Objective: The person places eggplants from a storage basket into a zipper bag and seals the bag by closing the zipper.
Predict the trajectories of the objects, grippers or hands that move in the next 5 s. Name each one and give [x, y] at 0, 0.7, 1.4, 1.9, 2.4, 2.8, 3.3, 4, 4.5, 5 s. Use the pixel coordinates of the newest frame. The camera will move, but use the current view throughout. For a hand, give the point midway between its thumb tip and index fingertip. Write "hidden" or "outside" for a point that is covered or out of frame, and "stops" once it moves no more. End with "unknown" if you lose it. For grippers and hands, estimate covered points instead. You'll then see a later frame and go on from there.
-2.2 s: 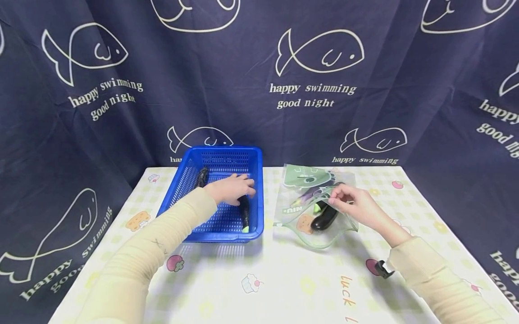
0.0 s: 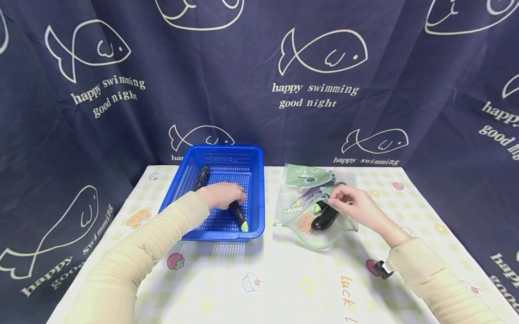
slender dark eggplant with green stem: [237, 212] [233, 209] [237, 200] [236, 191] [243, 190] [249, 192] [262, 201] [287, 214] [295, 215] [305, 221]
left hand: [240, 207] [235, 203] [239, 196] [237, 188] [240, 187] [246, 191] [259, 200] [280, 211] [289, 213] [299, 218]

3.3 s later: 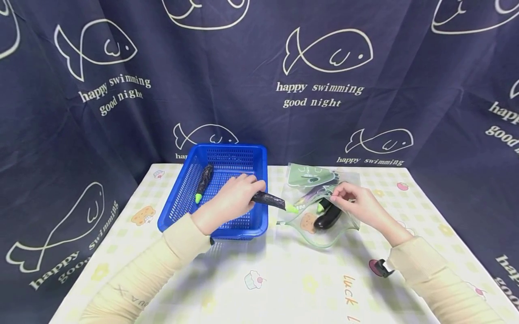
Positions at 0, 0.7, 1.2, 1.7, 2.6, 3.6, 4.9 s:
slender dark eggplant with green stem: [266, 199] [290, 212] [298, 214] [308, 219] [319, 226] [328, 227] [332, 225]
left hand: [263, 198] [283, 210] [293, 212] [302, 218] [314, 227] [323, 231] [329, 231]

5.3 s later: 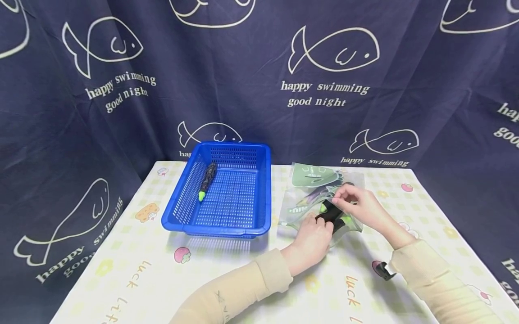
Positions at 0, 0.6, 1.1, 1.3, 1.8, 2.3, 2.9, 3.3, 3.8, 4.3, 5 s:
slender dark eggplant with green stem: [335, 226] [333, 229] [333, 230] [333, 229] [334, 226] [337, 222] [339, 218] stops
left hand: [333, 237] [330, 248] [332, 251] [333, 253] [336, 250] [339, 244] [341, 238] [344, 234] [346, 228] [348, 228] [344, 232]

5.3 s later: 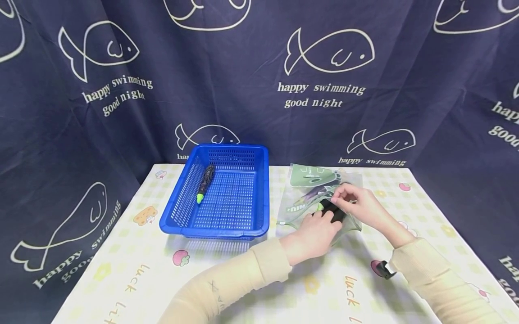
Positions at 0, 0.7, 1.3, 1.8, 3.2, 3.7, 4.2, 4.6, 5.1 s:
left hand: [341, 235] [336, 235] [331, 222] [319, 213] [258, 176] [236, 171] [221, 175] [219, 179] [215, 181]

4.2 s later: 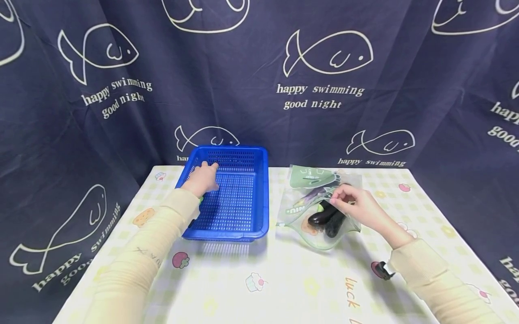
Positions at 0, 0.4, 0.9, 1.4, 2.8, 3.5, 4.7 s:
mottled dark eggplant with green stem: hidden hidden [208, 179] [209, 182] [211, 181] [213, 180] [220, 175]

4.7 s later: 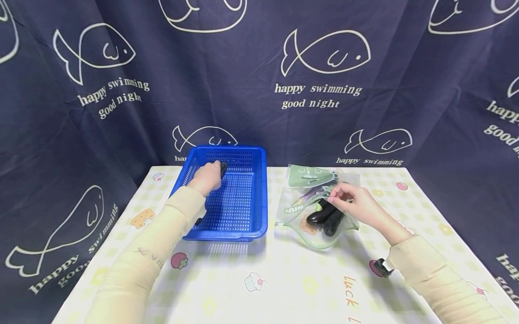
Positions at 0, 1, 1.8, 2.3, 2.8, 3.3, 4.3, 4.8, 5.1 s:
mottled dark eggplant with green stem: [218, 176] [228, 175] [239, 180] [250, 185] [263, 194] [274, 203] [295, 214] [303, 220] [307, 220]
left hand: [220, 171] [232, 174] [242, 182] [253, 189] [265, 198] [275, 206] [295, 218] [301, 224] [305, 227]

